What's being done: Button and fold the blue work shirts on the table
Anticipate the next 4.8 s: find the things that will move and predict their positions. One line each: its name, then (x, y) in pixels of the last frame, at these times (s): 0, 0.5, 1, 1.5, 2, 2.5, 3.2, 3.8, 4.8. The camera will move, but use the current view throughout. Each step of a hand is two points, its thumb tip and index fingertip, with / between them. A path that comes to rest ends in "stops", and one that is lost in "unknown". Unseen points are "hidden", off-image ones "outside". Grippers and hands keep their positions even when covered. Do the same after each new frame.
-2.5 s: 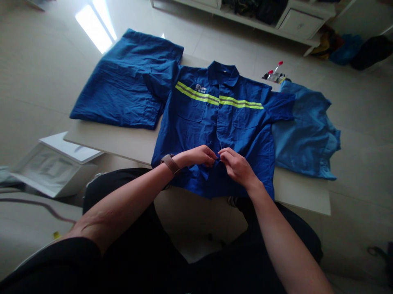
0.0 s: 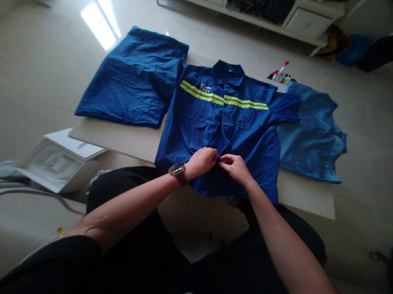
dark blue work shirt with yellow reflective stripes: (221, 129) (221, 129) (222, 129) (222, 129) (221, 133) (221, 134) (220, 139) stops
left hand: (212, 161)/(216, 162) (213, 160)/(217, 160) (216, 161)/(218, 157) (214, 163)/(217, 157) (211, 172)/(216, 165) (209, 177)/(213, 170) (212, 158)/(215, 152) (212, 154)/(216, 154) (220, 153)/(218, 152)
right hand: (219, 164)/(217, 161) (219, 161)/(219, 161) (221, 158)/(221, 160) (221, 158)/(222, 160) (225, 158)/(227, 156) (226, 158)/(223, 158) (223, 159)/(222, 161) (224, 155)/(220, 154) (222, 152)/(222, 154)

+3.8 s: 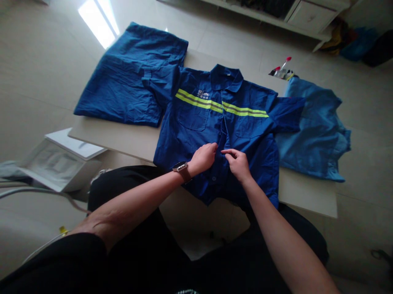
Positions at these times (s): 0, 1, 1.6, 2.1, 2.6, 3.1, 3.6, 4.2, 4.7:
dark blue work shirt with yellow reflective stripes: (221, 137) (221, 138) (221, 140) (222, 146) stops
left hand: (213, 153)/(217, 153) (220, 151)/(219, 150) (219, 164)/(220, 156) (221, 167)/(221, 162) (215, 153)/(218, 151) (217, 152)/(222, 152) (224, 152)/(222, 151) (223, 153)/(222, 150) (224, 157)/(222, 159)

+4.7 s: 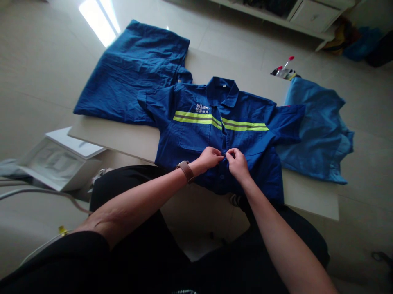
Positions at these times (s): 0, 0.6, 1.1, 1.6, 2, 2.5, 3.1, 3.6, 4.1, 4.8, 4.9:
dark blue work shirt with yellow reflective stripes: (223, 148) (223, 150) (223, 156) (223, 156) (223, 157) (224, 157) (223, 157) (223, 160) stops
left hand: (224, 158)/(223, 159) (222, 164)/(220, 165) (218, 180)/(216, 181) (217, 151)/(217, 154) (217, 152)/(219, 151) (219, 152)/(223, 152) (219, 154)/(224, 152) (225, 153)/(224, 154) (221, 154)/(225, 148) (219, 165)/(224, 164) (218, 167)/(222, 168)

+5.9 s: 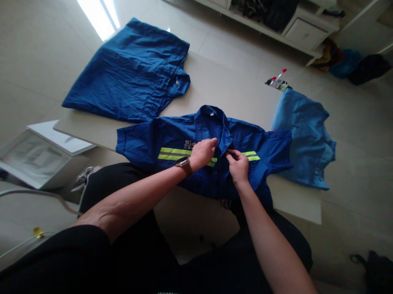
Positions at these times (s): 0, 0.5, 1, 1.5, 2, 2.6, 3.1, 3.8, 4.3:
left hand: (213, 148)/(217, 147) (218, 149)/(222, 149) (217, 151)/(222, 152) (220, 149)/(221, 150) (222, 151)/(221, 152) (219, 150)/(218, 148) (217, 150)/(217, 148) (219, 153)/(222, 147) (215, 152)/(220, 150)

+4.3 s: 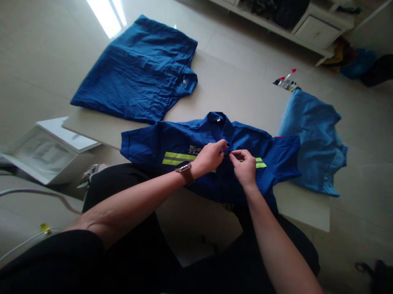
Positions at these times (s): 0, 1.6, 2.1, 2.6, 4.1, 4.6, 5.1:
dark blue work shirt with yellow reflective stripes: (223, 170) (223, 195) outside (232, 168) (224, 149) (223, 148) (222, 153)
left hand: (221, 155)/(226, 153) (142, 113)/(148, 116) unknown
right hand: (229, 154)/(230, 156) (385, 165)/(361, 169) unknown

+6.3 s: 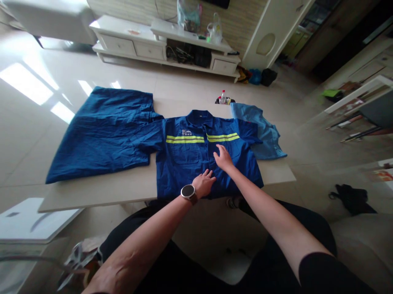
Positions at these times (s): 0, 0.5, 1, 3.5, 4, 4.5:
right hand: (215, 153)/(214, 146) (241, 132)/(240, 129) unknown

